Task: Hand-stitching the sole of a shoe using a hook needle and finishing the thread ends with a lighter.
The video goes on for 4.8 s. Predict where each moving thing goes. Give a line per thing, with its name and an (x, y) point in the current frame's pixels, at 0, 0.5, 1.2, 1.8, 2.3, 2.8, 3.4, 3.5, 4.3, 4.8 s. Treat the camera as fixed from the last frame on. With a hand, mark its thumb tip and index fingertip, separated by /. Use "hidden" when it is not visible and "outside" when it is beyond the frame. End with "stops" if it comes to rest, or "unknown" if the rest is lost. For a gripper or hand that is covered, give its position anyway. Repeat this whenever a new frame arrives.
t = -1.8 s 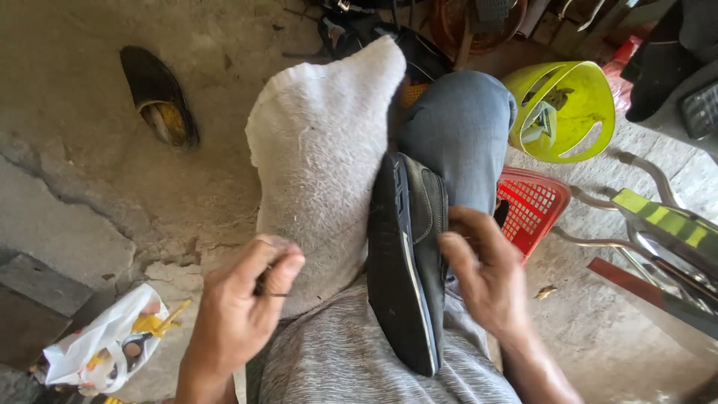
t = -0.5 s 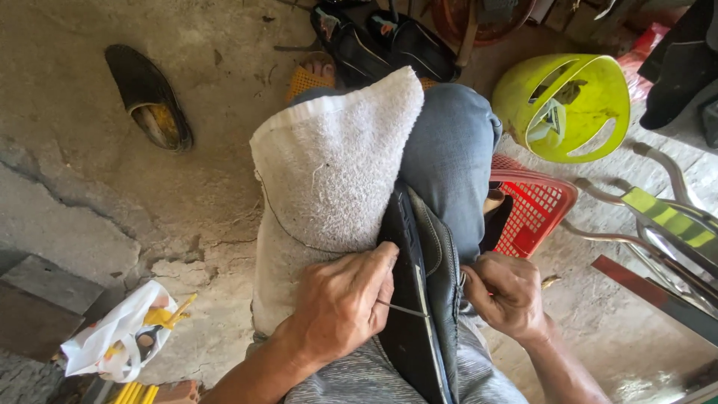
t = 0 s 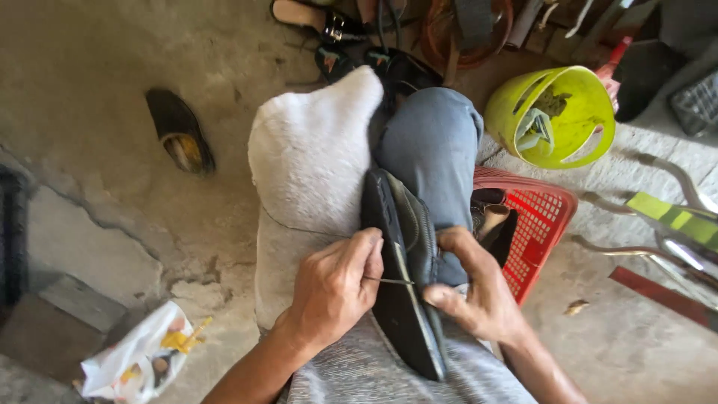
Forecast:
black leather loafer: (404, 269) (484, 316) (472, 305) (479, 306) (475, 345) outside outside outside (464, 400) (455, 339)
hook needle with wooden handle: (381, 281) (485, 306) (442, 282) (452, 290) (382, 350) outside outside outside (388, 399) (386, 326)
left hand: (373, 243)/(379, 239) (466, 319)/(480, 299) (436, 322)/(456, 294) (447, 321)/(463, 297) (395, 384)/(409, 366) outside outside outside outside (345, 355)/(373, 335)
right hand: (434, 293)/(426, 252) (504, 279)/(474, 265) (483, 268)/(466, 265) (489, 268)/(463, 263) (476, 283)/(446, 292) (453, 324)/(434, 332) (463, 349)/(427, 353) (459, 337)/(426, 342) (461, 308)/(433, 309) (461, 286)/(459, 283)

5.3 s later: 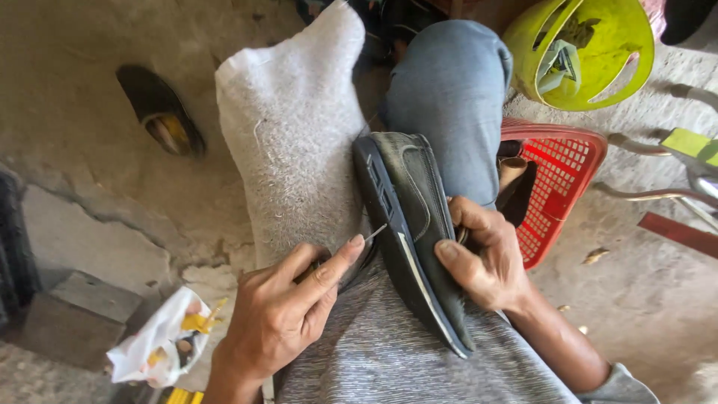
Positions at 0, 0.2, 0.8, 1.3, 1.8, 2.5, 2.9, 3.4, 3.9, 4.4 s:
black leather loafer: (413, 238) (403, 231) (403, 208) (413, 201) (415, 207) outside stops
hook needle with wooden handle: (368, 237) (369, 233) (337, 244) (356, 231) (375, 212) (359, 277) (362, 272) outside stops
black stitching thread: hidden hidden hidden hidden hidden hidden (485, 282) (593, 356) (508, 203) (578, 272)
left hand: (333, 270)/(356, 241) (332, 277)/(363, 239) (343, 257)/(383, 222) (365, 244)/(389, 203) (367, 228)/(372, 212) (353, 264)/(356, 247) (355, 261)/(357, 241) (538, 347)/(567, 217) (367, 196)/(385, 180) (565, 335)/(614, 269)
right hand: (441, 241)/(454, 250) (408, 269)/(418, 254) (401, 249)/(419, 253) (405, 240)/(428, 250) (392, 250)/(430, 251) (428, 219)/(431, 196) (609, 326)/(569, 301) outside/(586, 269) (677, 244)/(651, 228) (640, 302)/(623, 282)

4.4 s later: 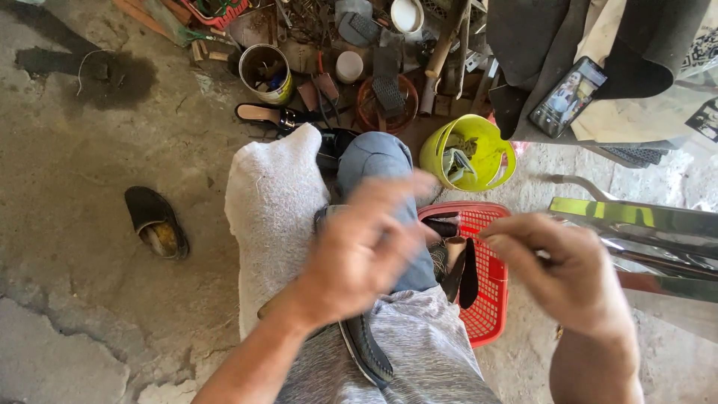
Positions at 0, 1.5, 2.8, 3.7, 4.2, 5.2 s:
black leather loafer: (357, 334) (357, 334) (357, 275) (368, 281) stops
hook needle with wooden handle: (266, 310) (322, 268) (321, 257) (249, 292) (305, 261) (228, 374)
black stitching thread: (454, 233) (377, 242) hidden (304, 259) (314, 260) (290, 303)
left hand: (424, 230)/(434, 189) (324, 279)/(318, 260) (332, 274)/(319, 259) (225, 267)/(273, 296) (284, 259)/(299, 230) (255, 353)/(229, 389)
right hand: (496, 247)/(484, 238) (385, 248)/(377, 237) (376, 246)/(343, 234) (428, 259)/(435, 269) (358, 376)/(369, 249) (395, 334)/(388, 249)

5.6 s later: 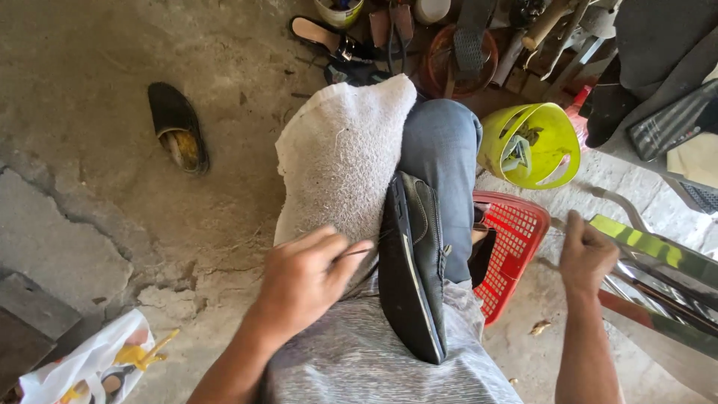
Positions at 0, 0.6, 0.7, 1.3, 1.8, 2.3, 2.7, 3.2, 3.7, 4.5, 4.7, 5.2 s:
black leather loafer: (412, 267) (412, 267) (412, 267) (412, 267) (412, 267) (412, 267) (412, 267) (425, 264) (450, 283) (448, 285) (449, 285) (418, 260)
hook needle with wooden handle: (346, 255) (390, 249) (368, 245) (336, 256) (272, 313) (389, 263) (400, 259) (416, 279) (442, 278) (484, 278) (479, 278) (407, 247)
black stitching thread: (376, 239) (373, 238) (372, 238) (367, 237) (340, 274) (319, 232) (307, 243) (334, 235) stops
left hand: (368, 252)/(340, 270) (384, 236)/(388, 226) (376, 252)/(385, 248) (376, 255)/(372, 262) (301, 304)/(310, 288) (388, 243)/(393, 232) (398, 239)/(404, 228) (412, 251)/(416, 240) (379, 245)/(384, 213) (455, 294)/(490, 277) (452, 295)/(485, 277) (365, 266)/(401, 247)
right hand: (575, 216)/(568, 249) (482, 218)/(484, 211) (447, 240)/(443, 211) (452, 242)/(460, 260) (470, 254)/(486, 275) (538, 226)/(532, 248) (503, 221)/(504, 238) (491, 293)/(449, 244) (502, 273)/(481, 272) (498, 267)/(474, 254) (498, 268)/(472, 255) (444, 252)/(447, 263)

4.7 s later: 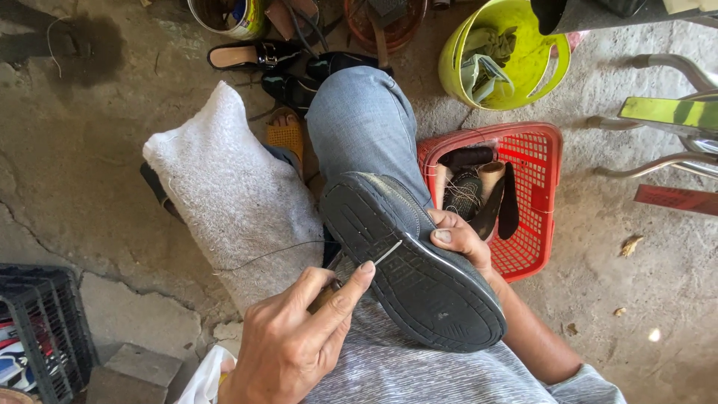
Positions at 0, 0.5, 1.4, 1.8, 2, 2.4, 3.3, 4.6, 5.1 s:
black leather loafer: (411, 264) (352, 254) (348, 248) (351, 245) (336, 275) (336, 275) (336, 275) (327, 262) (320, 260)
hook needle with wooden handle: (361, 273) (301, 258) (289, 254) (284, 252) (280, 251) (287, 256) (210, 313) (267, 259) (277, 250)
black stitching thread: (275, 251) (275, 251) (275, 251) (314, 234) (345, 221) (391, 201) (395, 212) (351, 216) (331, 232)
left hand: (344, 297)/(369, 270) (275, 287)/(294, 260) (304, 276)/(316, 238) (298, 266)/(309, 235) (281, 263)/(285, 253) (269, 275)/(284, 251) (345, 229)/(355, 231) (273, 264)/(281, 248) (285, 255)/(284, 242)
right hand: (434, 236)/(406, 230) (342, 249)/(354, 258) (320, 270)/(327, 243) (323, 279)/(338, 251) (388, 195)/(383, 203) (420, 186)/(396, 176) (423, 222)/(422, 212) (326, 237)/(312, 230) (325, 239)/(310, 228)

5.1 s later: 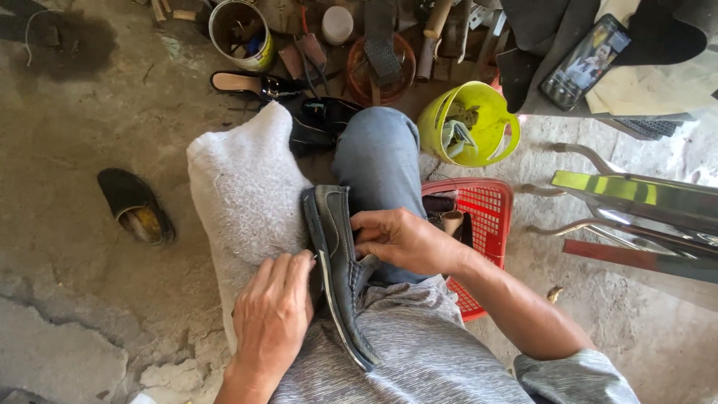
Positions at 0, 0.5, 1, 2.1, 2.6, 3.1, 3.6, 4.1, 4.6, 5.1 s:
black leather loafer: (338, 275) (348, 278) (348, 278) (339, 290) (336, 291) (354, 277) (354, 277) (350, 271) (340, 292) (340, 292)
hook needle with wooden handle: (313, 257) (306, 262) (223, 321) (263, 331) (242, 370) (246, 314) (310, 275) (246, 312) (140, 374) (310, 297)
black stitching thread: (331, 255) (308, 267) (288, 278) (274, 269) (283, 281) (293, 273) (302, 266) (312, 259) (281, 269) (239, 237)
left hand: (306, 267)/(307, 255) (330, 274)/(292, 285) (269, 314)/(220, 335) (301, 315)/(301, 325) (280, 339)/(261, 375) (264, 300)/(253, 326) (316, 260)/(308, 242) (286, 309)/(283, 325) (202, 342)/(206, 332) (307, 286)/(313, 251)
right hand: (353, 253)/(337, 242) (364, 250)/(356, 255) (376, 239)/(357, 232) (317, 312)/(300, 250) (325, 302)/(307, 254) (411, 251)/(429, 275) (437, 206)/(444, 189) (369, 254)/(377, 265) (295, 275)/(284, 244) (269, 232)/(273, 229)

